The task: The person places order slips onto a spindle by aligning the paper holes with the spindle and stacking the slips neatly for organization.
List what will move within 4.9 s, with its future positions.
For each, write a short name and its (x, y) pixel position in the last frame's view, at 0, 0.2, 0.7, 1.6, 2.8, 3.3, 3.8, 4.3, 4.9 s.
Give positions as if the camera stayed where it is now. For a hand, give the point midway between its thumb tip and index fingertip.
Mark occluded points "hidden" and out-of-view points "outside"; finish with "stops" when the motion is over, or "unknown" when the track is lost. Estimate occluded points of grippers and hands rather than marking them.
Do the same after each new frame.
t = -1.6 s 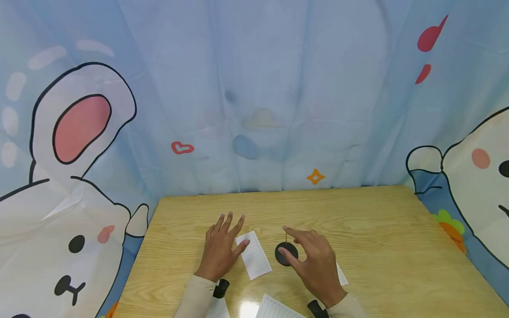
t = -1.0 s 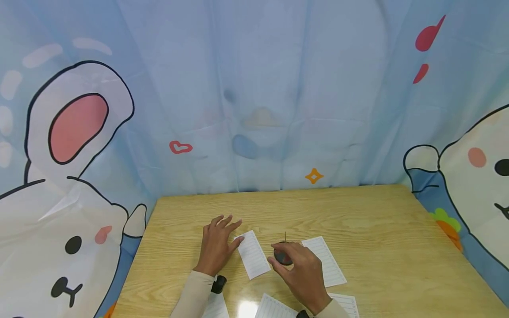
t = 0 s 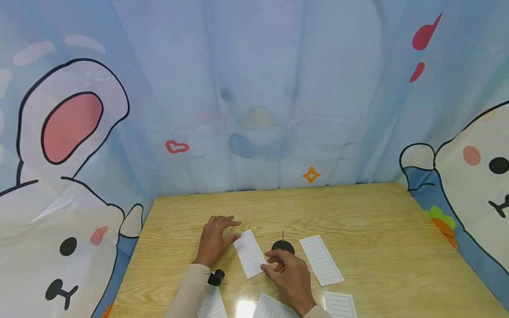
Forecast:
white lined order slip: (250, 254) (250, 254) (250, 254) (250, 254) (248, 254) (249, 253) (253, 251) (257, 247) (263, 242)
right hand: (277, 258) (276, 259) (277, 260) (276, 264) (277, 263) (276, 262) (281, 257) (288, 249) (300, 238)

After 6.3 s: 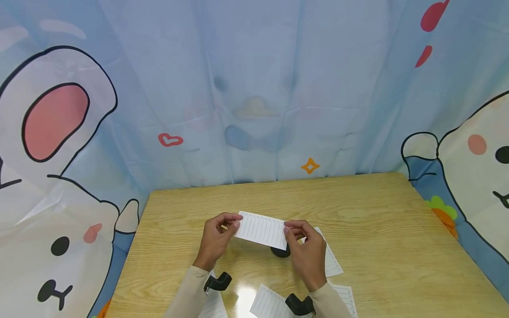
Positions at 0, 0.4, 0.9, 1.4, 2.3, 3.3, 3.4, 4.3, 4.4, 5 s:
white lined order slip: (261, 230) (260, 231) (261, 233) (261, 232) (262, 237) (263, 243) (263, 244) (263, 248) stops
left hand: (256, 218) (256, 218) (257, 220) (257, 220) (258, 225) (259, 232) (259, 233) (260, 236) stops
right hand: (298, 224) (297, 224) (297, 225) (297, 225) (297, 231) (298, 238) (298, 238) (298, 243) stops

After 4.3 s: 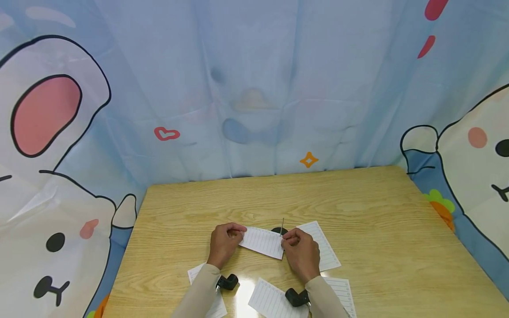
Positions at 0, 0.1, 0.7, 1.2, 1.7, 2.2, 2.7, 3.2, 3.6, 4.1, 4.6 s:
left hand: (258, 230) (258, 230) (258, 231) (258, 233) (256, 237) (264, 251) (268, 264) (270, 271) (272, 275) stops
right hand: (297, 237) (296, 237) (295, 238) (295, 239) (298, 238) (307, 249) (314, 269) (315, 283) (314, 291) (313, 295) (314, 297)

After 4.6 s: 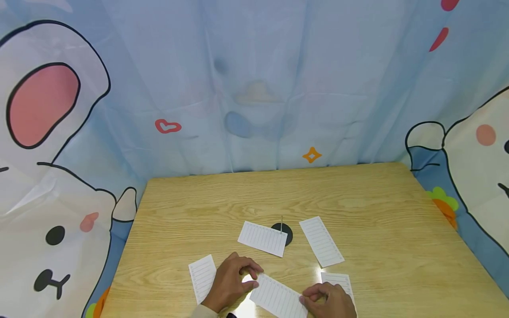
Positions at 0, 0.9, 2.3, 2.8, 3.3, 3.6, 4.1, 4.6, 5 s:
white lined order slip: (279, 298) (279, 297) (282, 292) (283, 287) (281, 278) (278, 269) (271, 251) (269, 240) (268, 232)
left hand: (275, 274) (275, 274) (275, 270) (278, 269) (274, 262) (270, 254) (262, 239) (261, 232) (259, 227)
right hand: (315, 293) (314, 292) (316, 284) (317, 279) (316, 275) (313, 263) (308, 247) (303, 235) (302, 224)

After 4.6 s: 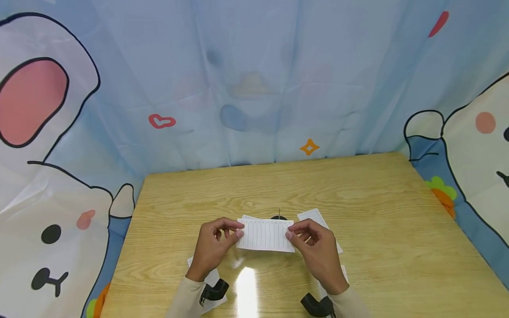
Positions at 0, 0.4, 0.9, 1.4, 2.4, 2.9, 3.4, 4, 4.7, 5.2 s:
white lined order slip: (266, 235) (265, 227) (262, 222) (261, 221) (258, 219) (259, 219) (259, 220) (261, 218) (263, 218) (264, 222)
left hand: (258, 227) (257, 221) (255, 217) (254, 216) (252, 211) (252, 211) (253, 212) (255, 211) (258, 211) (259, 212)
right hand: (300, 228) (299, 218) (296, 210) (295, 209) (293, 206) (293, 206) (293, 208) (295, 207) (299, 208) (298, 211)

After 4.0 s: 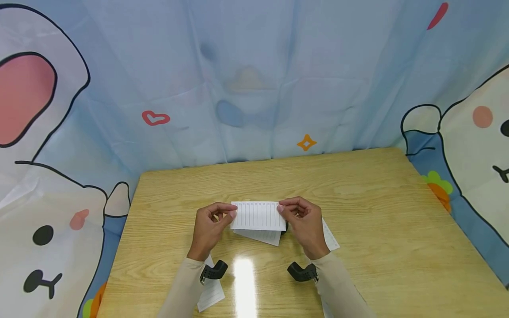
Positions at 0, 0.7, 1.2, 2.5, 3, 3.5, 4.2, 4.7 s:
white lined order slip: (258, 216) (261, 216) (261, 219) (258, 228) stops
left hand: (252, 209) (255, 208) (256, 210) (254, 215) (253, 217) (254, 218) (245, 220) (226, 227)
right hand: (292, 204) (296, 205) (295, 208) (291, 220) (292, 222) (293, 222) (294, 222) (281, 226)

